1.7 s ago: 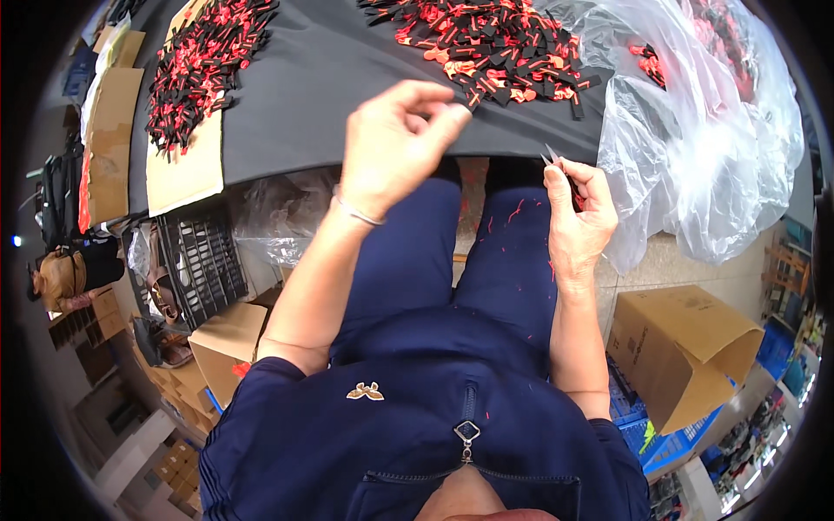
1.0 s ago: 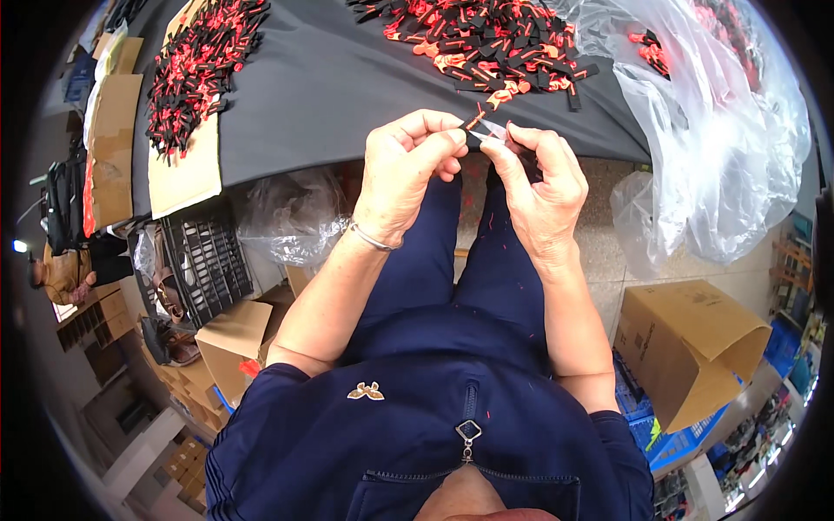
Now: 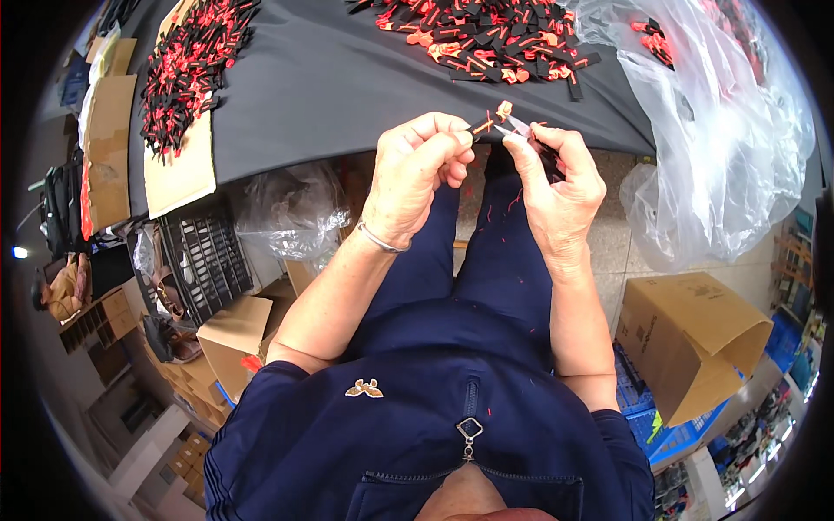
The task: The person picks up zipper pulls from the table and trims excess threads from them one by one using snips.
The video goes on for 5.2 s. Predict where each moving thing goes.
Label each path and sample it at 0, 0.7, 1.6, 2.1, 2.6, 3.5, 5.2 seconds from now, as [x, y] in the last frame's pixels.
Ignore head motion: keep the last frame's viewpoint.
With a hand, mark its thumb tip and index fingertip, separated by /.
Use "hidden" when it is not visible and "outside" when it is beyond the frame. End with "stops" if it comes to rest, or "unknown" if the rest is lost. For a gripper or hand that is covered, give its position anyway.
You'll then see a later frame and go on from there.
metal thread snips: [528, 138] [526, 154] [534, 170] [551, 167] [568, 175] [534, 192] [567, 153]
black and red zipper pull: [487, 124] [508, 128] [515, 158] [513, 178] [518, 182] [510, 176] hidden
left hand: [461, 134]/[465, 138] [478, 140]/[482, 144] [484, 166]/[486, 170] [497, 180]/[497, 185] [498, 188]/[499, 180] [498, 175]/[496, 180] [471, 79]/[473, 63]
right hand: [511, 142]/[534, 133] [513, 158]/[521, 147] [515, 178]/[536, 167] [523, 169]/[525, 155] [539, 171]/[537, 160] [516, 195]/[534, 192] [555, 152]/[562, 148]

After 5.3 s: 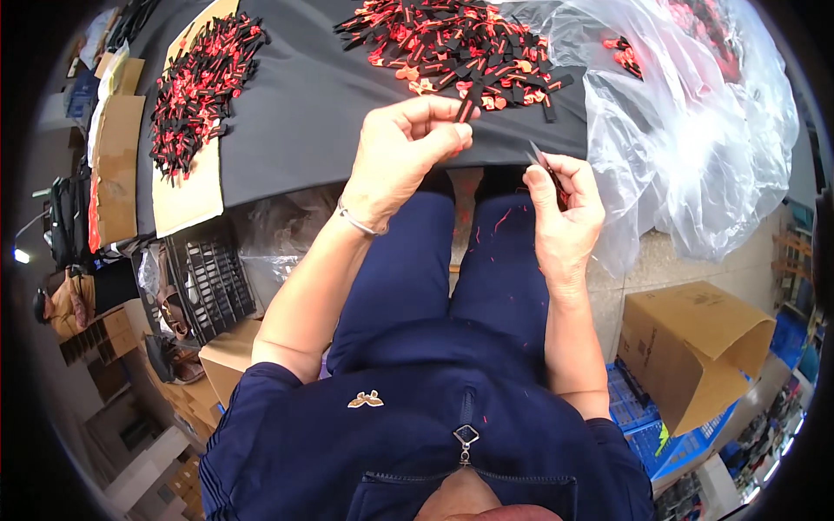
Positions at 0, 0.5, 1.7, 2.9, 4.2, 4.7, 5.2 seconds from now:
metal thread snips: [549, 172] [524, 188] [546, 193] [515, 197] [565, 189] [564, 193] [542, 229]
black and red zipper pull: [467, 108] [489, 179] [491, 184] [490, 185] hidden hidden hidden
black and red zipper pull: hidden hidden hidden hidden [445, 98] [458, 97] [503, 206]
left hand: [465, 127]/[468, 113] [481, 198]/[495, 183] [481, 195]/[488, 189] [486, 202]/[491, 193] [426, 103]/[427, 90] [447, 114]/[444, 107] [478, 223]/[488, 211]
right hand: [528, 170]/[540, 164] [511, 194]/[535, 183] [525, 201]/[552, 174] [513, 202]/[530, 193] [546, 173]/[544, 177] [540, 179]/[548, 173] [523, 231]/[551, 218]

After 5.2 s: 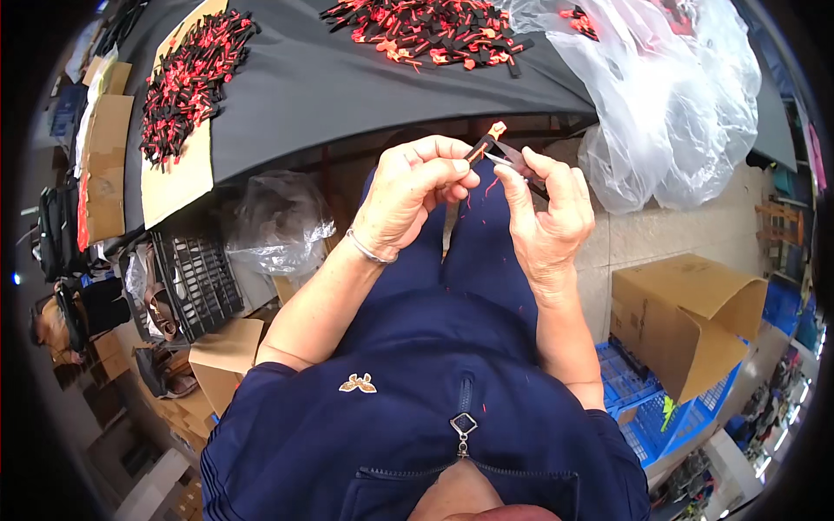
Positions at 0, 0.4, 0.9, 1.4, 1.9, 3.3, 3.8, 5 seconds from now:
metal thread snips: [520, 165] [519, 198] [518, 205] [515, 209] [519, 245] [521, 188] [512, 202] [646, 61]
black and red zipper pull: [482, 146] [482, 179] [476, 197] [497, 201] [480, 183] [489, 198] [483, 177] hidden
left hand: [460, 162]/[469, 155] [461, 193]/[469, 185] [456, 213]/[465, 205] [472, 226]/[473, 211] [450, 189]/[462, 194] [475, 207]/[476, 196] [459, 190]/[470, 194] [372, 116]/[389, 102]
right hand: [503, 170]/[528, 154] [503, 203]/[530, 191] [501, 214]/[514, 208] [491, 204]/[489, 218] [486, 238]/[498, 243] [494, 190]/[496, 175] [497, 203]/[515, 187] [665, 51]/[643, 44]

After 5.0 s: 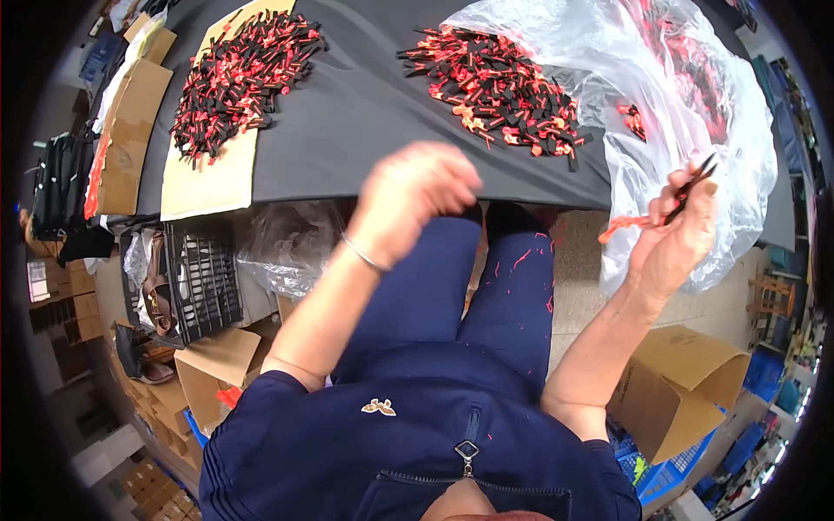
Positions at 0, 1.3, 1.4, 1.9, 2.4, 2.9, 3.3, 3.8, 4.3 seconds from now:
metal thread snips: [691, 186] [597, 201] [590, 205] [578, 207] [552, 226] [550, 234] [548, 234] [549, 231] [567, 231]
black and red zipper pull: hidden [484, 138] [489, 136] [495, 151] [525, 212] [527, 218] [523, 216] [521, 218] [529, 240]
left hand: [437, 180]/[454, 169] [471, 137]/[479, 125] [476, 139]/[485, 127] [491, 147]/[490, 148] [520, 215]/[522, 215] [520, 222]/[522, 221] [516, 221]/[518, 219] [515, 220]/[518, 220] [522, 244]/[528, 237]
right hand: [709, 183]/[691, 168] [582, 188]/[582, 192] [574, 194]/[575, 197] [566, 197]/[575, 188] [539, 229]/[561, 222] [540, 237]/[558, 234] [537, 235]/[553, 232] [536, 234]/[549, 232] [551, 226]/[553, 231]

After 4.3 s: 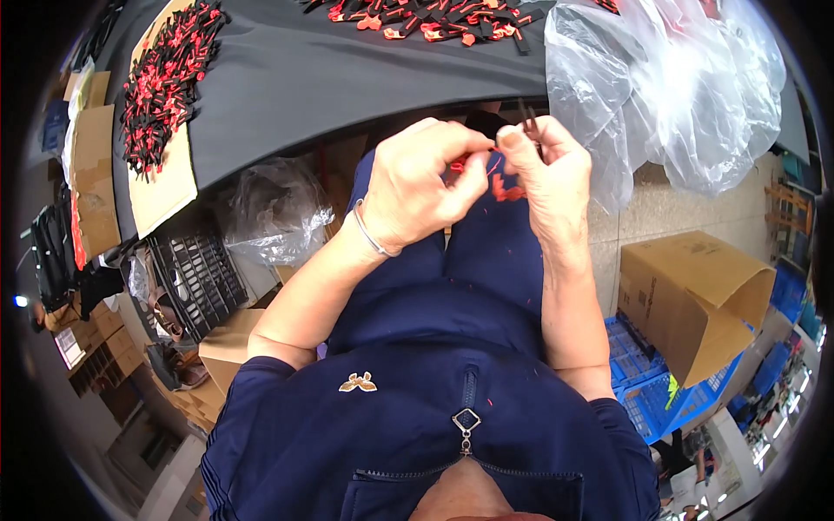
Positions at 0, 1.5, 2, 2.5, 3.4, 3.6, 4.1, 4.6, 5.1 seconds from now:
metal thread snips: [532, 130] [518, 162] [526, 150] [526, 136] [547, 119] [531, 129] [526, 155] [519, 153] [528, 153]
black and red zipper pull: hidden hidden hidden hidden [388, 20] [448, 88] [481, 136] [482, 140] [494, 161]
left hand: [476, 155]/[482, 145] [480, 159]/[482, 157] [463, 147]/[462, 141] [265, 41]/[279, 29] [383, 11]/[392, 9] [436, 87]/[446, 80] [465, 138]/[471, 133] [468, 143]/[477, 139] [484, 158]/[487, 146]
right hand: [507, 126]/[515, 132] [504, 167]/[528, 157] [502, 150]/[526, 133] [503, 137]/[517, 123] [524, 120]/[543, 99] [510, 131]/[533, 115] [512, 159]/[540, 144] [506, 159]/[532, 146] [502, 151]/[504, 154]

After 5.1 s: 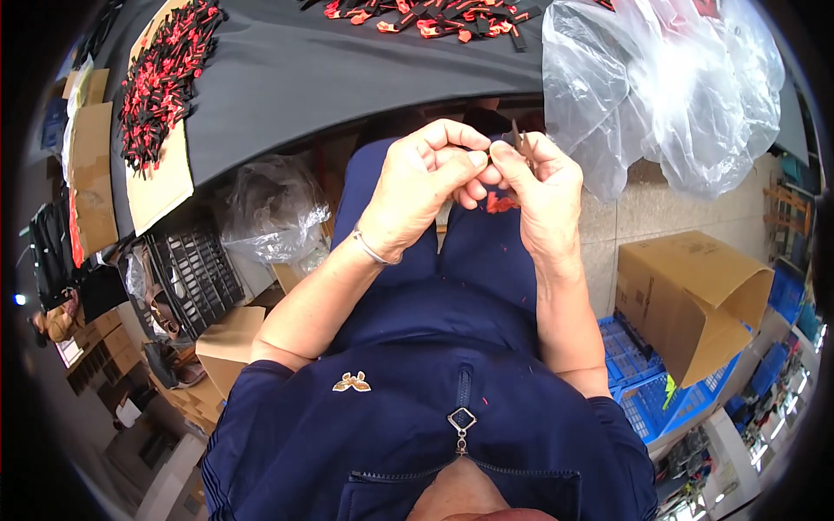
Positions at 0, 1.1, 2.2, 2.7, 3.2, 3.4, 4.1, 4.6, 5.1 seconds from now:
metal thread snips: [524, 150] [522, 157] [520, 162] [521, 161] [545, 150] [550, 142] [534, 139] [510, 124] [516, 150]
black and red zipper pull: [490, 158] [487, 143] [480, 151] [480, 155] [308, 55] hidden hidden hidden hidden
black and red zipper pull: hidden hidden hidden hidden hidden hidden [358, 13] [460, 114] [475, 143]
left hand: [480, 154]/[483, 143] [472, 149]/[482, 143] [464, 151]/[473, 155] [462, 148]/[475, 156] [298, 60]/[307, 55] [171, 52]/[159, 40] [362, 13]/[358, 4] [441, 122]/[452, 115] [461, 147]/[471, 146]
right hand: [497, 148]/[500, 150] [506, 162]/[530, 155] [509, 166]/[533, 158] [508, 166]/[528, 159] [530, 149]/[543, 142] [534, 144]/[544, 136] [521, 141]/[532, 132] [489, 131]/[517, 117] [502, 157]/[529, 147]

